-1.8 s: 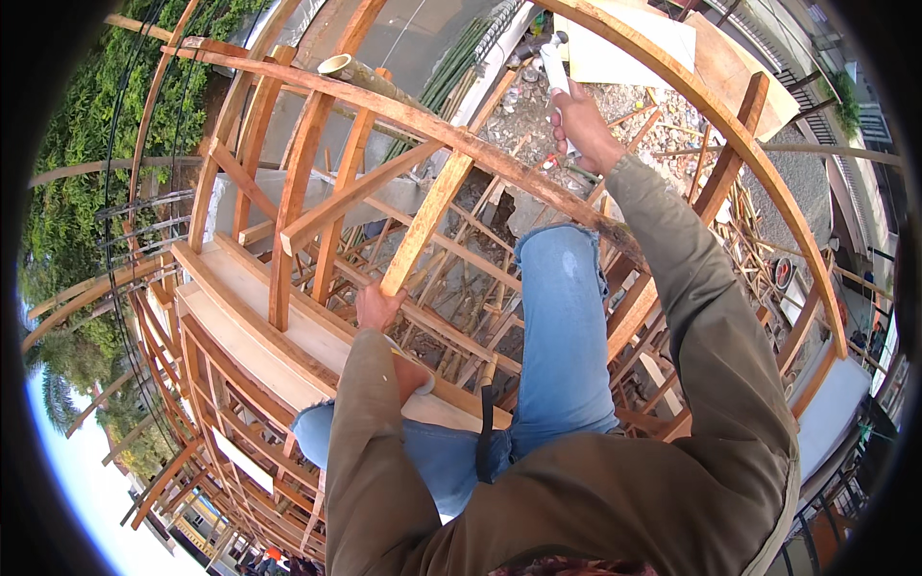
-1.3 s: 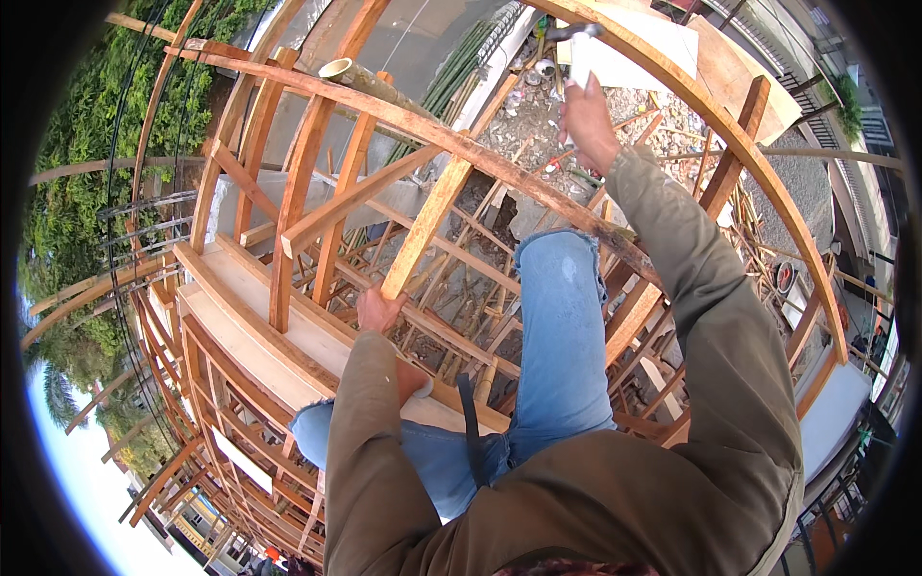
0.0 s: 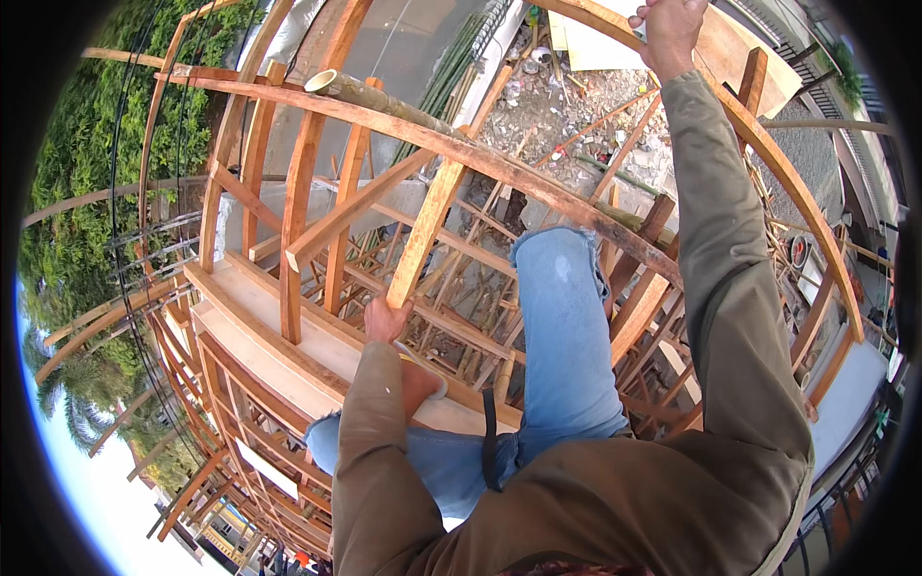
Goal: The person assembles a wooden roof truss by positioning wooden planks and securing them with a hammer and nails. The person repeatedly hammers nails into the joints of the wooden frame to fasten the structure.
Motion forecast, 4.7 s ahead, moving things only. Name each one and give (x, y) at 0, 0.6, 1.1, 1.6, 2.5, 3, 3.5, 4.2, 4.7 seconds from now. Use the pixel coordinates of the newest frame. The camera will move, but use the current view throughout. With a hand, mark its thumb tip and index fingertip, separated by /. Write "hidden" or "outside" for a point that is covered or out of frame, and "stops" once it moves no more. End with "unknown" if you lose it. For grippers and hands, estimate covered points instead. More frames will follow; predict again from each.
white-handled hammer: (531, 107) (504, 134) (512, 132) (534, 89) (522, 184) (509, 208) hidden hidden (412, 323)
left hand: (411, 300)/(398, 293) (410, 301)/(395, 295) (410, 301)/(396, 295) (413, 301)/(398, 295) (428, 290)/(419, 287) (419, 254)/(419, 249) (415, 259)/(416, 252) (403, 288)/(378, 278) (358, 394)/(348, 384)
right hand: (619, 7)/(618, 1) (558, 77)/(565, 65) (542, 108)/(539, 104) (559, 77)/(551, 79) (533, 207)/(538, 186) (527, 228)/(527, 222) (445, 350)/(444, 350) (399, 338)/(393, 336) (391, 334)/(392, 331)

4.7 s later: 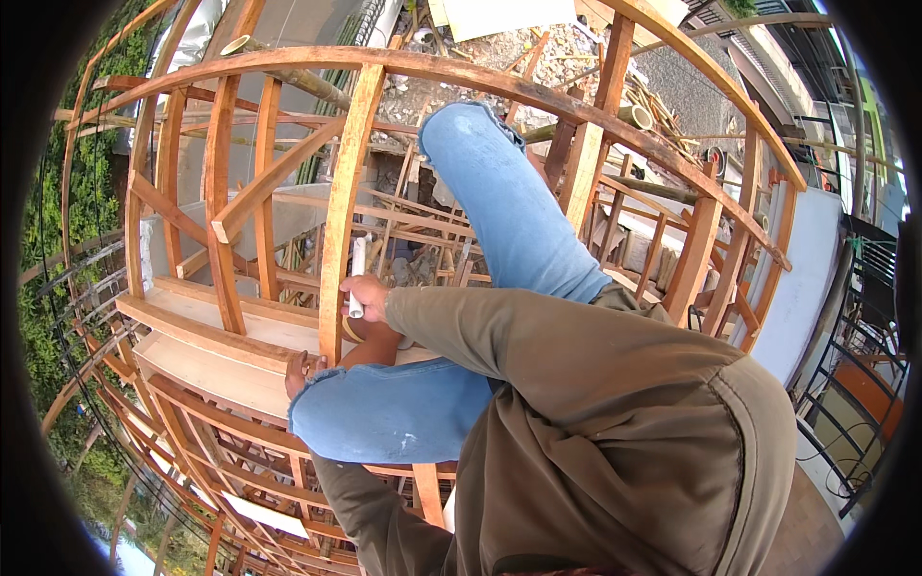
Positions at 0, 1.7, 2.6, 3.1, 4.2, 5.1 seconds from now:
white-handled hammer: (357, 266) (442, 226) (287, 273) (295, 287) (298, 290) (296, 303)
left hand: (321, 362)/(306, 356) (337, 365)/(329, 361) (336, 349)/(328, 346) (337, 351)/(321, 344) (339, 342)/(315, 362) (341, 382)/(334, 378)
right hand: (338, 284)/(339, 283) (451, 253)/(449, 249) (344, 268)/(328, 252) (339, 274)/(323, 266) (338, 285)/(323, 278) (379, 361)/(369, 359)

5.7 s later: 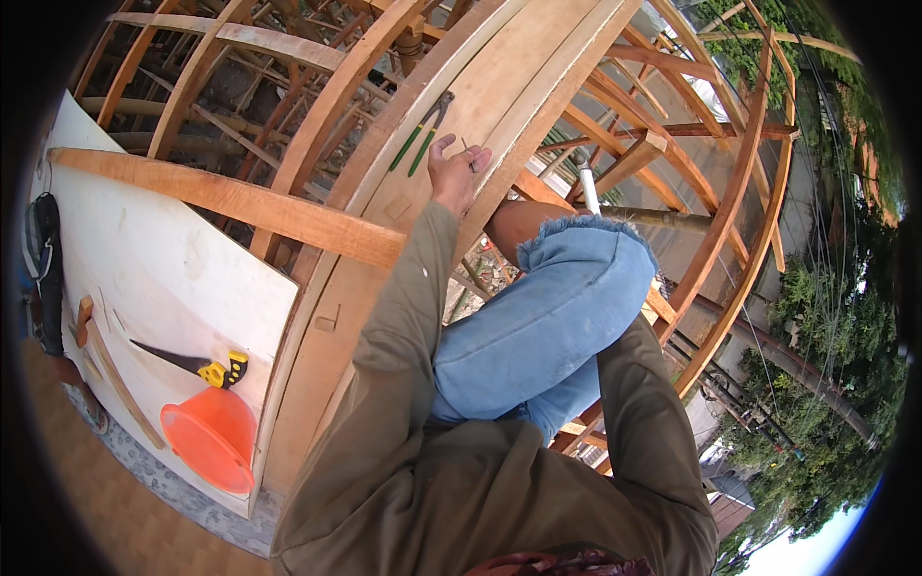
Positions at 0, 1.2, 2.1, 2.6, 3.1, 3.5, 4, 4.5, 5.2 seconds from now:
white-handled hammer: (588, 186) (540, 86) (441, 86) (454, 106) (414, 59) (405, 57) (460, 106) (510, 53) (575, 100)
long metal nail: (465, 148) (480, 142) stops
left hand: (469, 148)/(462, 140) (485, 144)/(490, 144) (490, 145)/(496, 148) (491, 147)/(496, 154) (492, 148)/(496, 153) (491, 147)/(496, 157) (492, 148)/(496, 158) (539, 192)/(532, 194) (523, 169)/(513, 164)
right hand: (543, 226)/(542, 206) (582, 130)/(573, 89) (484, 93)/(469, 76) (478, 100)/(462, 82) (461, 74)/(443, 55) (457, 80)/(442, 63) (481, 101)/(465, 84) (543, 98)/(540, 55) (578, 149)/(587, 114)

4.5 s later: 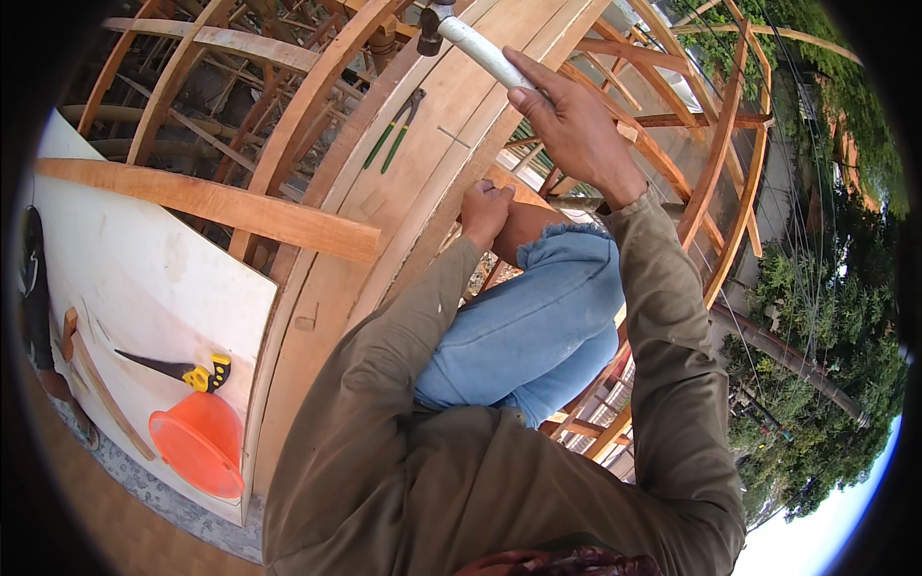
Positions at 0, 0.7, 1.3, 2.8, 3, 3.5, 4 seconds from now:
white-handled hammer: (478, 50) (543, 93) (534, 99) (428, 106) (430, 106) (434, 107) (419, 108)
left hand: (510, 184)/(504, 187) (495, 163)/(484, 158) (486, 164)/(482, 156) (511, 172)/(502, 164) stops
right hand: (510, 92)/(508, 51) (545, 141)/(555, 107) (535, 154)/(549, 115) (447, 98)/(435, 81) (370, 40)/(366, 18) (462, 104)/(441, 87) (458, 110)/(439, 93)

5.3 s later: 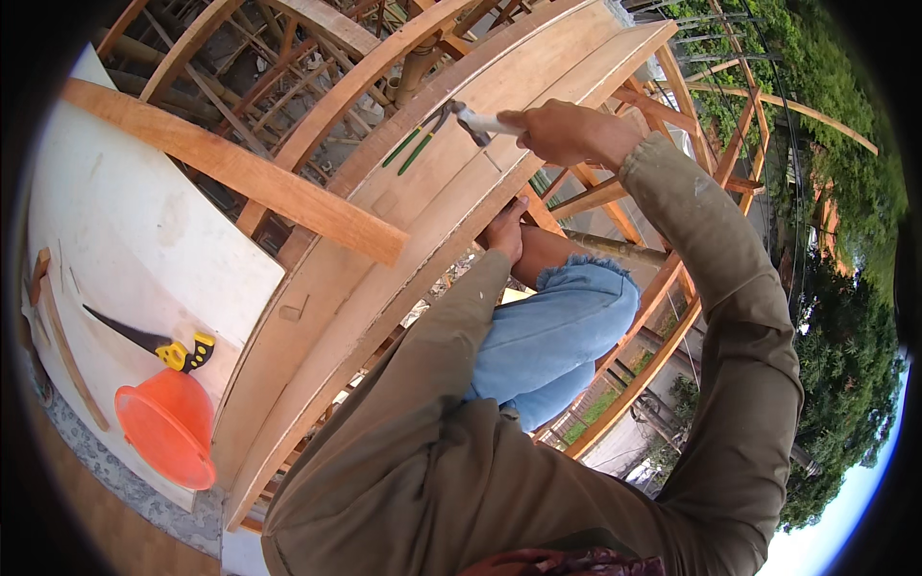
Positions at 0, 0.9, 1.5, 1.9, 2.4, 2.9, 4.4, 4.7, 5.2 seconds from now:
white-handled hammer: (488, 124) (478, 94) (473, 136) (478, 135) (485, 133) (487, 120) (499, 146) (496, 141) (492, 133)
left hand: (523, 199)/(511, 189) (526, 198)/(515, 190) (525, 195)/(515, 190) (525, 198)/(511, 189) (524, 197)/(515, 188) (527, 200)/(517, 191) (525, 196)/(516, 187) (521, 207)/(519, 205) (473, 223)/(462, 195)
right hand: (514, 117)/(497, 93) (519, 132)/(499, 105) (512, 147)/(490, 117) (477, 12)/outside (509, 125)/(489, 102) (518, 139)/(502, 114) (516, 152)/(497, 124) (487, 52)/(482, 5) (517, 133)/(499, 105)

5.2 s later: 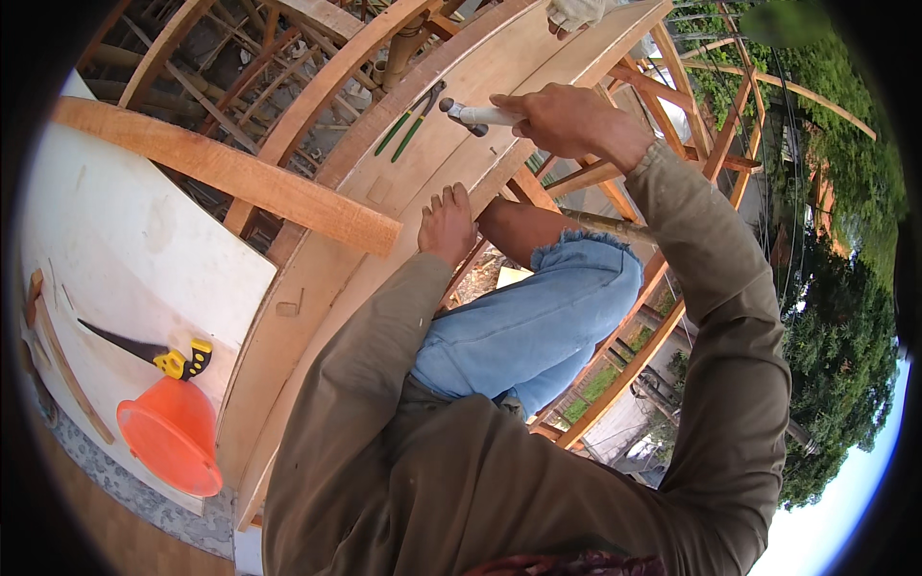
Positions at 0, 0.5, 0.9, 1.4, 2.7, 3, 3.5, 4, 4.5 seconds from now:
white-handled hammer: (487, 115) (484, 97) (514, 13) (501, 123) (595, 111) (655, 303) (608, 361) (593, 343) (595, 347)
left hand: (469, 208)/(457, 179) (465, 213)/(458, 194) (470, 215)/(458, 196) (470, 214)/(458, 195) (462, 218)/(447, 196) (457, 211)/(432, 188) (492, 129)/(465, 97) (521, 119)/(493, 86) (518, 116)/(492, 90)
right hand: (513, 114)/(494, 85) (529, 138)/(508, 102) (512, 81)/(503, 36) (521, 114)/(503, 81) (600, 173)/(613, 145) (630, 305)/(632, 299) (595, 363)/(597, 369) (581, 344)/(595, 346) (584, 346)/(594, 351)

